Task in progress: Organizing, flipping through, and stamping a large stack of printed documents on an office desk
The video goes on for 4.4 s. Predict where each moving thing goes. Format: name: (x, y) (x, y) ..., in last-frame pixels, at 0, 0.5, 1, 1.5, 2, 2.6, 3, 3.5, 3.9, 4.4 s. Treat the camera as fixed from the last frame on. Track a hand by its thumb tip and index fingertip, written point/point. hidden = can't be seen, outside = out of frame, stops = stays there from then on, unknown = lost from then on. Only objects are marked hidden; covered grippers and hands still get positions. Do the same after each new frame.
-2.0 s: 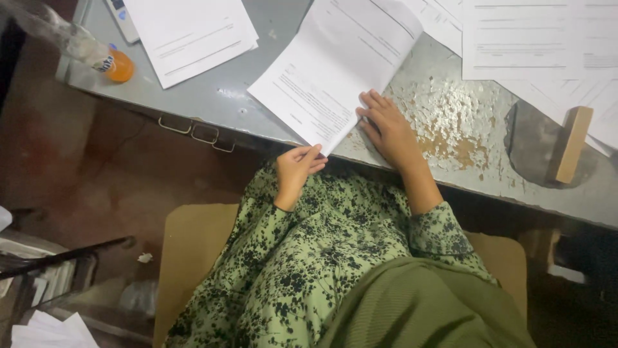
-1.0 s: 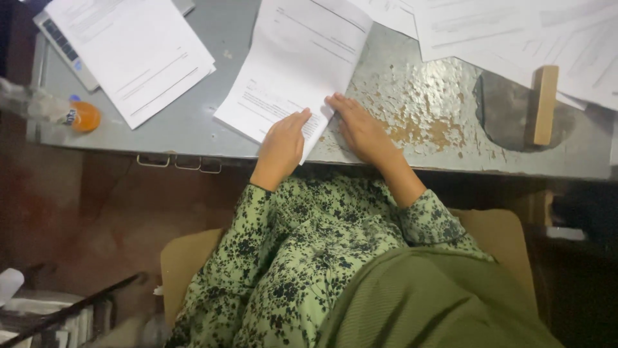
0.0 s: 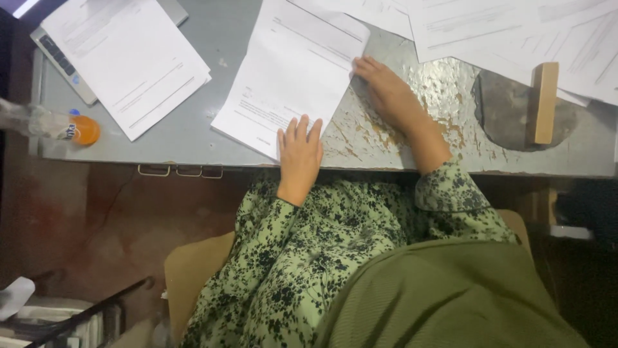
folded printed paper booklet: (292, 77) (284, 96) (335, 92) (346, 122) (333, 130) (300, 123) (303, 125) (314, 126) (320, 128) (331, 158)
left hand: (319, 142)/(319, 121) (298, 152)/(306, 135) (257, 151)/(253, 132) (323, 203)/(306, 164) (279, 185)/(274, 168) (290, 183)/(278, 180) (283, 184)/(269, 181) (252, 181)/(210, 164) (281, 181)/(295, 158) (270, 197)/(287, 178)
right hand: (364, 84)/(352, 66) (387, 112)/(386, 96) (363, 154)/(378, 127) (394, 146)/(407, 121) (390, 155)/(407, 129) (395, 161)/(401, 149) (398, 167)/(402, 159) (399, 170)/(403, 166) (399, 196)/(409, 155) (391, 145)/(384, 128)

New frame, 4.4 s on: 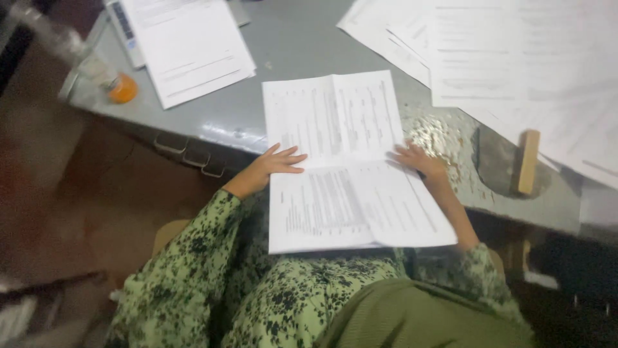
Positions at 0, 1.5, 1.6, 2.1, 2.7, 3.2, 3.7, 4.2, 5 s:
folded printed paper booklet: (348, 162) (332, 123) (330, 121) (331, 108) (333, 122) (352, 116) (345, 115) (342, 122) (341, 170)
left hand: (286, 184)/(303, 173) (282, 163)/(266, 163) (278, 164)/(261, 165) (280, 160)/(263, 162) (284, 148)/(268, 159) (283, 130)/(281, 131) (301, 129)/(280, 110) (293, 154)/(283, 143) (293, 164)/(295, 164)
right hand: (402, 163)/(397, 148) (388, 164)/(400, 158) (388, 164)/(401, 159) (385, 161)/(400, 153) (386, 157)/(403, 145) (402, 153)/(413, 151) (398, 151)/(419, 154) (394, 160)/(406, 151) (388, 183)/(385, 180)

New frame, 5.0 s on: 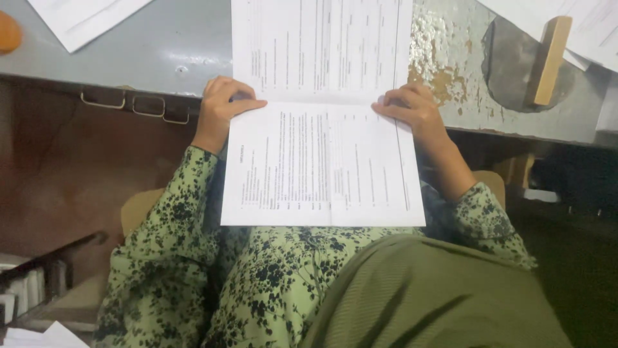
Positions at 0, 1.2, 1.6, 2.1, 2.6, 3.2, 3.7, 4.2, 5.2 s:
folded printed paper booklet: (322, 104) (333, 70) (334, 68) (332, 68) (330, 56) (323, 47) (327, 41) (327, 38) (377, 33)
left hand: (261, 105)/(263, 105) (267, 90)/(250, 89) (268, 81)/(254, 90) (270, 82)/(247, 94) (268, 82)/(253, 78) (259, 73)/(241, 61) (327, 108)/(349, 83) (350, 116)/(359, 85) (331, 105)/(318, 72)
right hand: (380, 114)/(376, 110) (381, 103)/(424, 114) (380, 102)/(418, 103) (378, 106)/(421, 103) (383, 95)/(433, 45) (379, 101)/(364, 82) (368, 106)/(363, 85) (377, 113)/(377, 91) (494, 70)/(535, 61)

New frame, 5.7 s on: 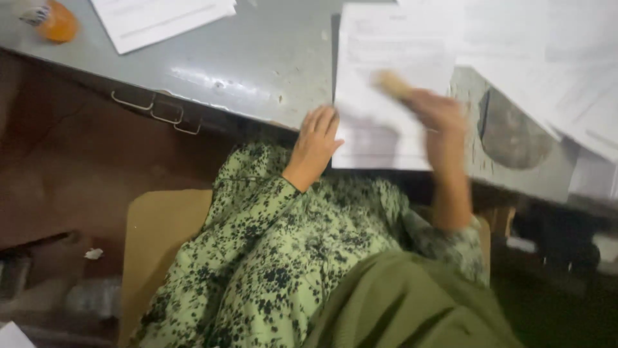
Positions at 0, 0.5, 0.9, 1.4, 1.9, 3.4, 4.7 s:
folded printed paper booklet: (394, 85) (399, 86) (385, 94) (386, 91) (331, 58) (340, 59) (340, 71)
wooden block: (406, 93) (346, 95) (356, 66) (343, 6) (435, 105) hidden (312, 111)
left hand: (343, 146)/(339, 118) (344, 148)/(337, 120) (345, 145)/(336, 119) (341, 144)/(341, 115) (344, 132)/(329, 105) (303, 116)/(299, 87) (328, 155)/(330, 141)
right hand: (422, 111)/(408, 98) (355, 102)/(342, 94) (362, 71)/(362, 77) (350, 19)/(344, 15) (438, 118)/(443, 86) (296, 73)/(337, 36) (298, 122)/(290, 114)

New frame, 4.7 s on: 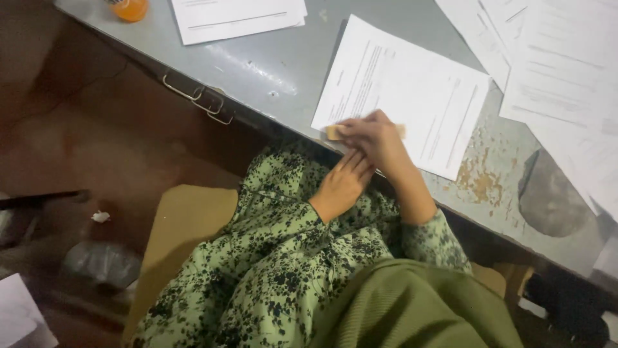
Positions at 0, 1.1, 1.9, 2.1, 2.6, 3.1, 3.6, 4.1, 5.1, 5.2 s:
folded printed paper booklet: (404, 97) (404, 85) (407, 96) (411, 93) (411, 115) (406, 150) (356, 136) (338, 144) (327, 149) (331, 145)
wooden block: (365, 131) (351, 81) (365, 94) (419, 110) (526, 165) (515, 178) stops
left hand: (372, 178)/(376, 165) (344, 145)/(347, 141) (344, 145)/(339, 138) (349, 155)/(347, 131) (340, 157)/(342, 124) (302, 151)/(302, 138) (285, 123)/(282, 108) (270, 115)/(270, 102) (300, 105)/(292, 90) (302, 101)/(294, 90)
right hand: (348, 139)/(341, 130) (345, 72)/(345, 52) (366, 93)/(378, 68) (420, 110)/(429, 90) (532, 158)/(538, 142) (504, 192)/(488, 177) (385, 188)/(363, 190) (386, 191)/(384, 189) (371, 206)/(365, 198) (384, 203)/(391, 190)

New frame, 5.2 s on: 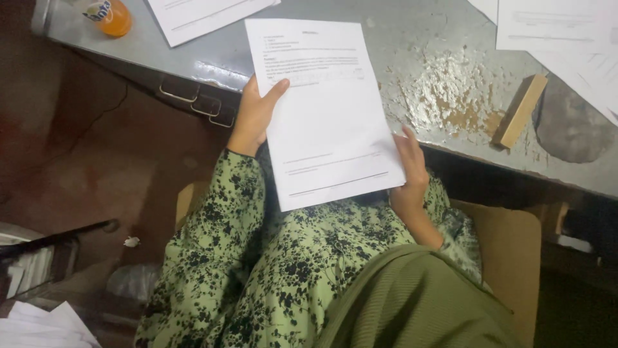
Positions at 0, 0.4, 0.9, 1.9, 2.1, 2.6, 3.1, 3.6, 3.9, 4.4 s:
folded printed paper booklet: (323, 112) (341, 118) outside outside stops
large unfolded printed sheet: (560, 25) (560, 25) (560, 25) (560, 25) (560, 25) outside outside (408, 59) (387, 64) (381, 66)
left hand: (289, 79)/(280, 71) (307, 89)/(295, 84) (133, 53)/(129, 44) (216, 59)/(195, 35) (214, 54)/(187, 32) (211, 52)/(182, 32) (204, 52)/(169, 25) (325, 100)/(306, 68) (347, 119)/(322, 80) (335, 115)/(324, 79)
right hand: (387, 159)/(392, 145) (401, 162)/(401, 144) (260, 23)/(281, 8) (482, 45)/(532, 34) (479, 36)/(518, 28) (504, 41)/(507, 35) (493, 63)/(478, 48) (441, 172)/(428, 174) (458, 146)/(449, 148) (429, 103)/(429, 95)

